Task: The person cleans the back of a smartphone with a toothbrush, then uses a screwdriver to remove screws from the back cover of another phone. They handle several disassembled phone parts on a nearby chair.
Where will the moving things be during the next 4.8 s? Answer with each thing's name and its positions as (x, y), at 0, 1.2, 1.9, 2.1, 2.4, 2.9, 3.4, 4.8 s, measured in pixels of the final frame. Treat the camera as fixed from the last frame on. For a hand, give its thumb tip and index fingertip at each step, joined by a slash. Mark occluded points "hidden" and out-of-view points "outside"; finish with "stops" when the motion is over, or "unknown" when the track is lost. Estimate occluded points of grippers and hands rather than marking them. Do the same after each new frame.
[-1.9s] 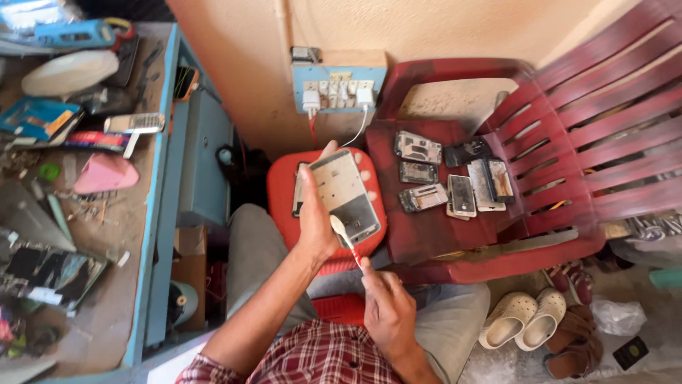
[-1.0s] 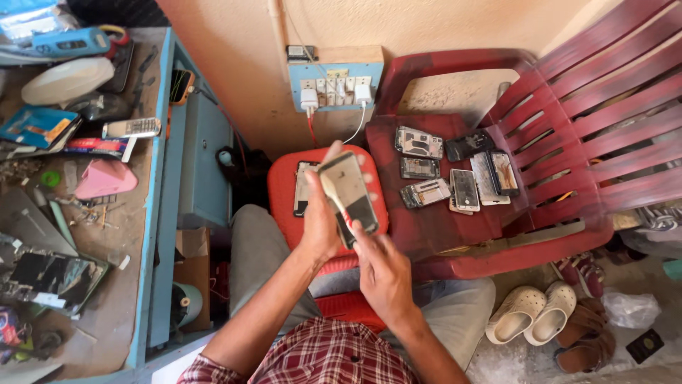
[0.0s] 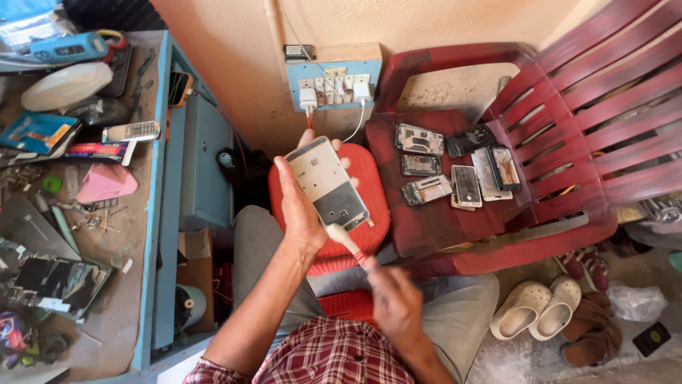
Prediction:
gold smartphone with exposed inner frame: (327, 187) (331, 197) (338, 195) (368, 207) (352, 194) (367, 206) (360, 204) (350, 203)
red and white toothbrush: (359, 256) (357, 242) (385, 247) (391, 195) (395, 244) (385, 202) (378, 197) (358, 235)
left hand: (276, 159)/(310, 131) (281, 176)/(314, 143) (297, 167)/(327, 141) (333, 172)/(367, 151) (316, 166)/(344, 139) (334, 174)/(364, 152) (323, 174)/(355, 146) (306, 170)/(342, 145)
right hand: (379, 274)/(374, 256) (375, 262)/(364, 242) (399, 268)/(394, 242) (406, 231)/(405, 208) (409, 269)/(405, 243) (388, 234)/(389, 210) (385, 233)/(384, 206) (375, 259)/(372, 238)

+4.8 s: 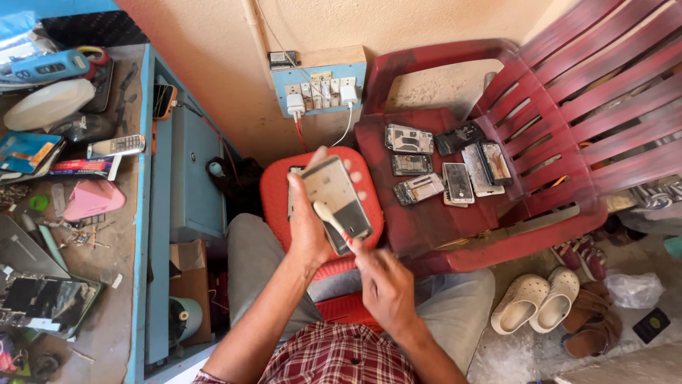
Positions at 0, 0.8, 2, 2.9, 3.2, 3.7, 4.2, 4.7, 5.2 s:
gold smartphone with exposed inner frame: (336, 205) (322, 200) (347, 225) (372, 220) (374, 213) (368, 219) (375, 235) (384, 244) (388, 239)
red and white toothbrush: (345, 236) (382, 245) (352, 230) (410, 240) (377, 248) (404, 236) (428, 220) (406, 234) (437, 249)
left hand: (289, 175)/(324, 148) (270, 174)/(307, 147) (312, 195)/(345, 178) (348, 180)/(374, 175) (367, 195)/(375, 178) (342, 193)/(377, 175) (377, 240)/(390, 219) (386, 259)/(392, 245) (387, 256)/(408, 234)
right hand: (364, 259)/(359, 238) (393, 276)/(391, 257) (371, 259)/(366, 234) (396, 254)/(388, 255) (378, 259)/(392, 254) (406, 256)/(410, 236) (415, 237)/(423, 222) (403, 244)/(403, 235) (415, 252)/(423, 240)

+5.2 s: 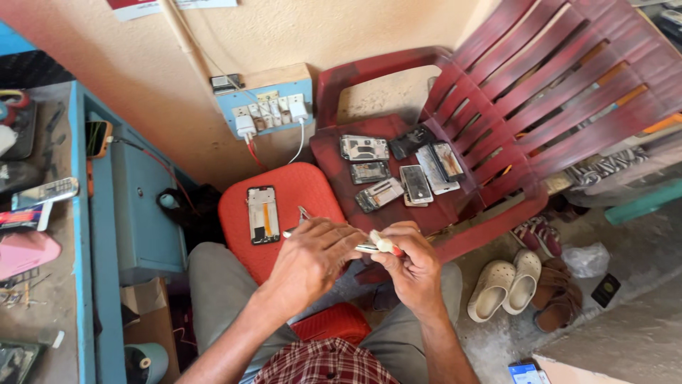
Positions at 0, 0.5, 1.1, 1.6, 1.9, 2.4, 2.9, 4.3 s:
gold smartphone with exposed inner frame: (343, 245) (336, 246) (350, 248) (351, 253) (353, 251) (352, 240) (366, 250) (368, 269)
red and white toothbrush: (392, 249) (384, 252) (387, 244) (412, 254) (411, 248) (425, 245) (434, 245) (427, 246)
left hand: (344, 262)/(360, 239) (338, 261)/(356, 241) (346, 256)/(354, 238) (349, 258)/(353, 243) (354, 257)/(358, 241) (317, 246)/(318, 234) (335, 257)/(336, 250) (335, 282)/(338, 259)
right hand: (372, 255)/(379, 242) (367, 258)/(374, 246) (365, 257)/(370, 246) (365, 260)/(362, 248) (368, 256)/(366, 246) (390, 245)/(384, 233) (405, 249)/(399, 242) (403, 255)/(393, 249)

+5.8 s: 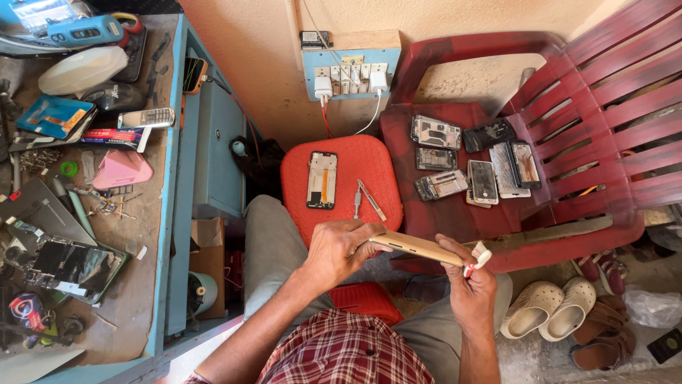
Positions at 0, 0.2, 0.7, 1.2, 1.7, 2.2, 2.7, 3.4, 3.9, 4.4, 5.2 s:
gold smartphone with exposed inner frame: (419, 249) (414, 256) (399, 251) (380, 241) (376, 245) (367, 217) (372, 222) (368, 237) (352, 241) (348, 228) (373, 232)
red and white toothbrush: (474, 266) (474, 271) (454, 264) (429, 234) (397, 238) (411, 229) (420, 226) (427, 227) (392, 248) (397, 289) (415, 232)
left hand: (384, 249)/(382, 229) (391, 253)/(386, 239) (390, 245)/(385, 219) (383, 223)/(384, 193) (383, 239)/(383, 187) (365, 230)/(383, 194) (366, 239)/(389, 203) (374, 224)/(374, 201) (359, 204)/(362, 195) (355, 194)/(353, 175) (375, 213)/(373, 174)
right hand: (445, 262)/(443, 247) (442, 263)/(438, 254) (421, 261)/(420, 250) (430, 254)/(433, 235) (406, 256)/(407, 231) (414, 249)/(416, 228) (426, 247)/(426, 222) (430, 244)/(430, 223) (403, 260)/(399, 240) (407, 295)/(399, 284) (415, 249)/(404, 235)

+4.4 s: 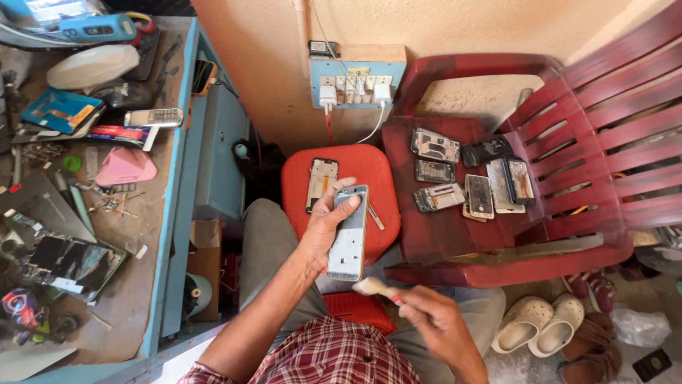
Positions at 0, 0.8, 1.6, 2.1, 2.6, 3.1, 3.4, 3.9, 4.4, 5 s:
gold smartphone with exposed inner frame: (347, 234) (373, 238) (361, 232) (337, 211) (337, 216) (350, 219) (356, 223) (360, 230) (354, 227) (376, 226)
red and white toothbrush: (394, 295) (413, 240) (387, 257) (387, 267) (408, 258) (391, 242) (379, 236) (374, 230) (371, 252) (413, 267)
left hand: (356, 200)/(354, 181) (376, 219)/(374, 181) (364, 204)/(366, 176) (309, 178)/(335, 170) (310, 181)/(340, 160) (323, 196)/(346, 160) (331, 208)/(351, 167) (336, 216)/(357, 174) (325, 210)/(344, 172) (357, 212)/(359, 189)
right hand: (404, 302)/(397, 291) (412, 256)/(402, 242) (396, 272)/(394, 253) (398, 277)/(394, 260) (413, 270)/(410, 251) (390, 264)/(391, 244) (383, 259)/(383, 237) (382, 250)/(381, 226) (379, 262)/(381, 243) (400, 268)/(408, 262)

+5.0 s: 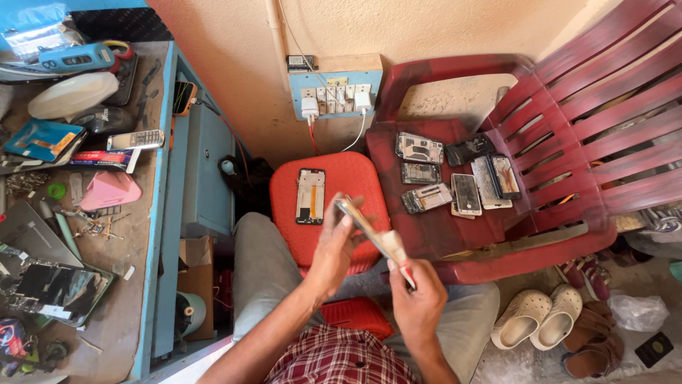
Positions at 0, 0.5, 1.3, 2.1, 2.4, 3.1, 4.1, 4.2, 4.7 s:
gold smartphone with exposed inner frame: (364, 229) (347, 234) (346, 230) (410, 139) (412, 143) (413, 151) (428, 158) (424, 166) (416, 174)
red and white toothbrush: (404, 268) (388, 252) (500, 228) (498, 216) (493, 224) stops
left hand: (343, 216)/(346, 194) (315, 205)/(363, 196) (339, 210)/(362, 210) (421, 160)/(430, 123) (421, 161)/(433, 126) (414, 167)/(422, 137) (435, 167)/(431, 151) (432, 176)/(426, 162) (417, 189)/(416, 170)
right hand: (391, 270)/(399, 264) (392, 268)/(392, 250) (502, 246)/(507, 233) (499, 230)/(508, 218) (494, 234)/(503, 225) stops

